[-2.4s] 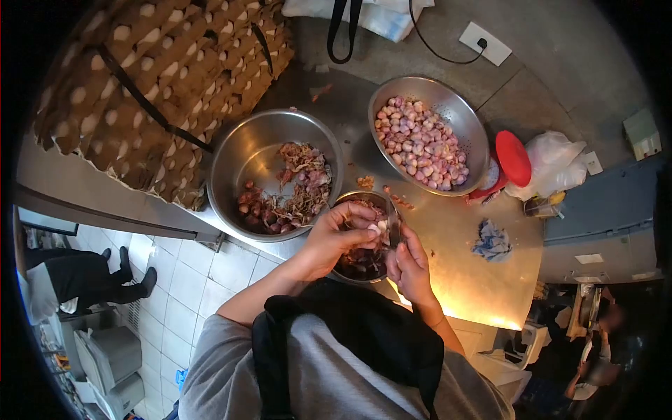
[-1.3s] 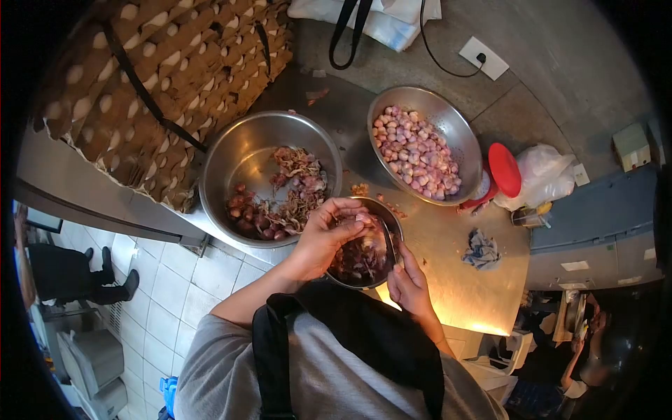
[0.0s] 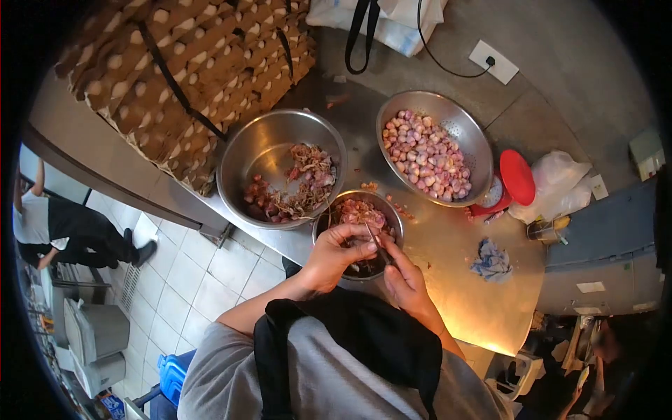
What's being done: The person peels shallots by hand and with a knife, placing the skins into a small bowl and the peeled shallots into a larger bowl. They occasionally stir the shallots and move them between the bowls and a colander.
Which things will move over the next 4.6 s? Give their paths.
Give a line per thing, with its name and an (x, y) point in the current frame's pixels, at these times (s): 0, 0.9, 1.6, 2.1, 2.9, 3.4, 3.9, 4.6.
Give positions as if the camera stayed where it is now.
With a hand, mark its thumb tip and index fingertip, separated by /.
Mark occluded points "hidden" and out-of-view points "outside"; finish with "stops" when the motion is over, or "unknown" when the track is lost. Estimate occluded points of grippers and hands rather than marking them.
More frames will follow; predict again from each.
small kitchen knife: (380, 248) (396, 233) (388, 245) (387, 243) (390, 235) (403, 233) (400, 235) (387, 248)
left hand: (372, 245)/(374, 234) (370, 238)/(375, 230) (373, 242)/(373, 232) (369, 239)/(373, 232) (368, 233)/(371, 220) (359, 231)/(360, 223) (362, 259)/(360, 258) (370, 239)/(367, 230)
right hand: (388, 266)/(385, 240) (400, 255)/(398, 230) (392, 261)/(384, 238) (393, 262)/(387, 240) (403, 253)/(386, 240) (410, 251)/(403, 229) (409, 251)/(397, 235) (394, 259)/(384, 237)

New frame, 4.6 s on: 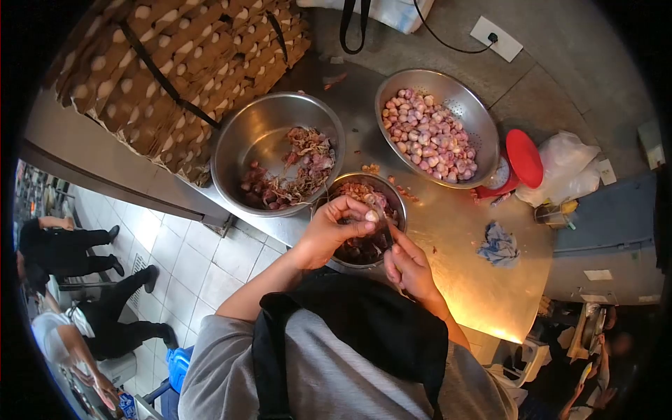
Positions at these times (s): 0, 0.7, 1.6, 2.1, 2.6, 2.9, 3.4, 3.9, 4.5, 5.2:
small kitchen knife: (388, 233) (403, 221) (399, 216) (397, 217) (399, 218) (396, 222) (402, 227) (401, 228) (380, 224) (386, 227)
small pale shallot: (372, 216) (385, 187) hidden hidden hidden hidden hidden hidden hidden hidden
pink shallot: hidden hidden hidden hidden hidden hidden hidden hidden (368, 220) (381, 237)
left hand: (370, 224)/(367, 214) (389, 191)/(389, 182) (255, 183)/(256, 174) (260, 184)/(257, 172) (264, 186)/(266, 179) (278, 181)/(284, 170) (291, 180)/(297, 169) (294, 182)/(295, 177) (366, 217)/(368, 207) (380, 242)/(377, 232)
right hand: (396, 245)/(385, 222) (410, 241)/(403, 217) (403, 239)/(396, 216) (402, 241)/(396, 218) (403, 242)/(397, 219) (402, 241)/(396, 220) (405, 246)/(398, 226) (403, 245)/(398, 223) (388, 256)/(385, 228) (397, 254)/(393, 236)

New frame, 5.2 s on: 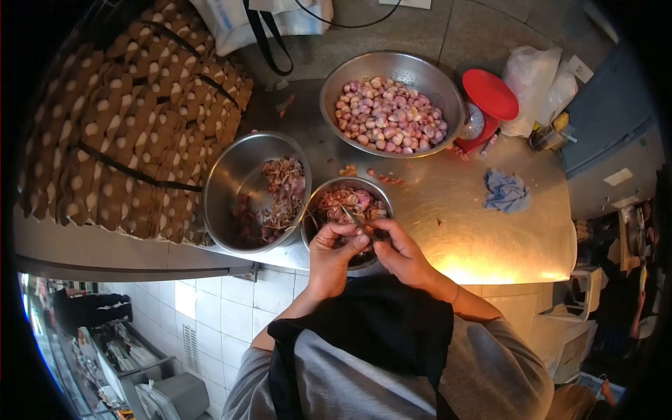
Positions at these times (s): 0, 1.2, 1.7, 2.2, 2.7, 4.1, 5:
pink shallot: (359, 233) (347, 226) (358, 232) (360, 228) (357, 223) (350, 223) (351, 220)
left hand: (360, 238)/(354, 231) (346, 226)/(343, 217) (360, 236)/(355, 225) (361, 234)/(355, 216) (351, 230)/(350, 218) (348, 229)/(336, 218) (350, 225)/(347, 213)
right hand: (378, 244)/(370, 228) (378, 253)/(367, 229) (374, 240)/(370, 225) (376, 235)/(373, 227) (379, 235)/(369, 213) (376, 240)/(364, 220) (378, 236)/(366, 218)

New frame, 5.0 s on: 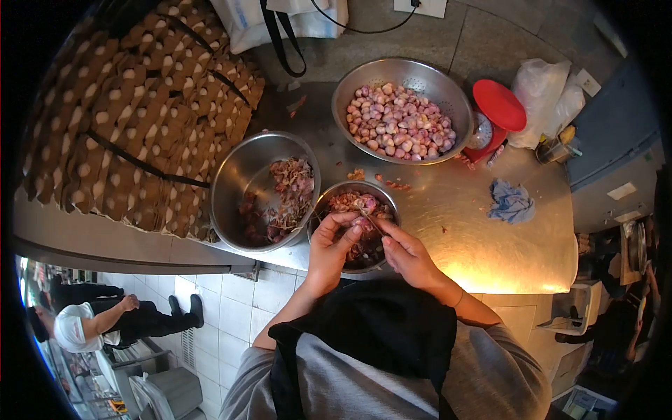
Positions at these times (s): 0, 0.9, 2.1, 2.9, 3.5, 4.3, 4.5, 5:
right hand: (385, 240)/(374, 222) (388, 240)/(377, 216) (383, 248)/(375, 223) (382, 249)/(374, 222) (383, 247)/(375, 221) (384, 239)/(372, 220) (389, 230)/(382, 211) (383, 244)/(370, 223)

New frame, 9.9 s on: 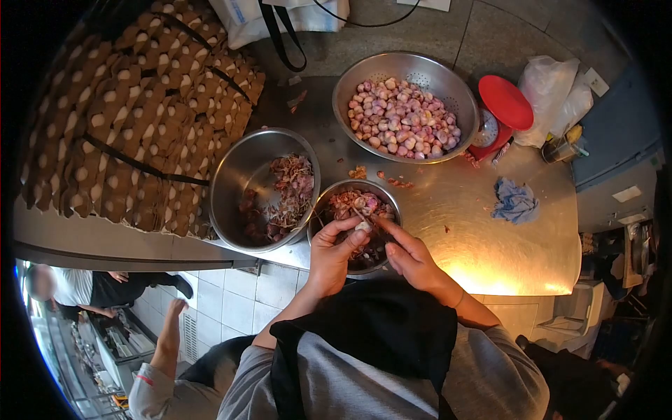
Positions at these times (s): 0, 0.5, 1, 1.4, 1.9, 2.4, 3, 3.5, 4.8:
small kitchen knife: (371, 224) (369, 226) (378, 220) (381, 219) (374, 224) (364, 212) (337, 225) (341, 212) (375, 200)
pink shallot: (362, 228) (362, 229) (352, 187) hidden hidden hidden hidden hidden hidden
reddish shallot: hidden hidden hidden hidden hidden (281, 174) (324, 206) (333, 216) (339, 227)
left hand: (360, 234)/(357, 222) (358, 235)/(358, 221) (347, 192)/(347, 181) (341, 100)/(336, 92) (273, 190)/(270, 178) (273, 176)/(280, 162) (313, 213)/(318, 200) (330, 226)/(330, 210) (335, 229)/(341, 214)
right hand: (387, 248)/(377, 224) (388, 247)/(376, 225) (389, 240)/(381, 216) (388, 243)/(382, 219) (378, 237)/(371, 220) (371, 235)/(366, 210) (344, 247)/(345, 218) (347, 236)/(350, 211) (380, 223)/(384, 199)

